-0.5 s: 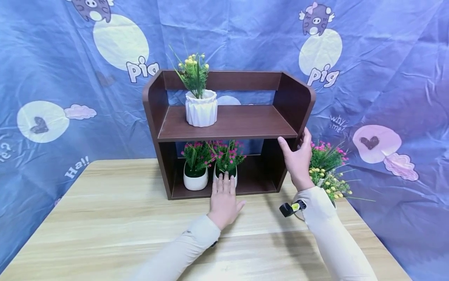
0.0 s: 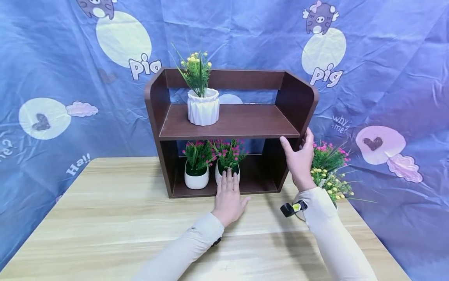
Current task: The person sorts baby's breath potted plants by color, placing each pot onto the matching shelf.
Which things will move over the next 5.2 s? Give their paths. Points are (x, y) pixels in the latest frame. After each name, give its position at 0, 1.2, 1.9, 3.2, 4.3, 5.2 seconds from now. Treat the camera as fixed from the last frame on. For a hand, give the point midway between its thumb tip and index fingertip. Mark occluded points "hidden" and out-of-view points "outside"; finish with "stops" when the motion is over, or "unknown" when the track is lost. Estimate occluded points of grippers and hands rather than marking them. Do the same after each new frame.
left hand: (246, 186) (247, 188) (199, 156) (169, 126) stops
right hand: (300, 129) (300, 130) (299, 130) (300, 132) (359, 150) (353, 205)

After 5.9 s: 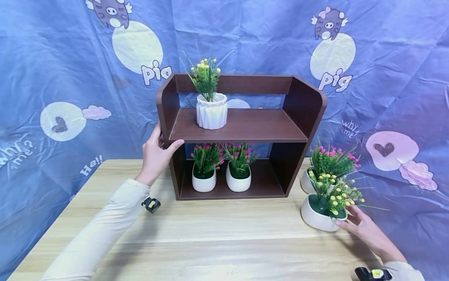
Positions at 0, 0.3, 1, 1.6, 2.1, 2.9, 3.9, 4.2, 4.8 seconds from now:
yellow flowers in white oval pot: (326, 204) (326, 204) (321, 203) (306, 187) (294, 160) (271, 115) (262, 100) stops
right hand: (350, 215) (349, 216) (346, 215) (332, 199) (319, 173) (292, 124) (280, 104) stops

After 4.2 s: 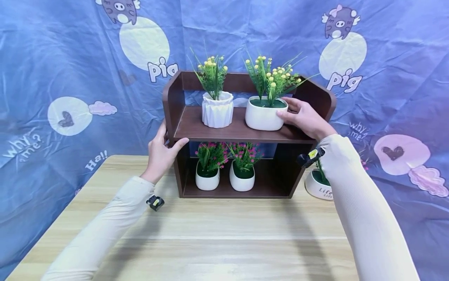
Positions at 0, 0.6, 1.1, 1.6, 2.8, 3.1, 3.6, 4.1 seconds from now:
pink flowers in white pot lettered Life: (320, 179) (320, 179) (320, 179) (320, 179) (320, 179) (320, 179) (320, 179) (331, 175)
right hand: (284, 104) (285, 103) (285, 104) (286, 112) (340, 186) (350, 193) (351, 191) (345, 185)

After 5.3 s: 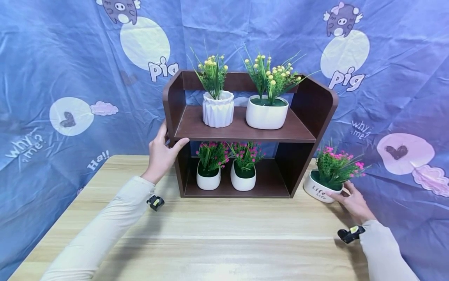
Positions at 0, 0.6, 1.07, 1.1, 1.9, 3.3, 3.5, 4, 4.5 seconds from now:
pink flowers in white pot lettered Life: (329, 178) (330, 181) (331, 191) (331, 190) (307, 197) (279, 180) stops
right hand: (339, 186) (345, 191) (348, 201) (348, 201) (323, 207) (290, 190) (289, 189) (289, 188) (291, 195)

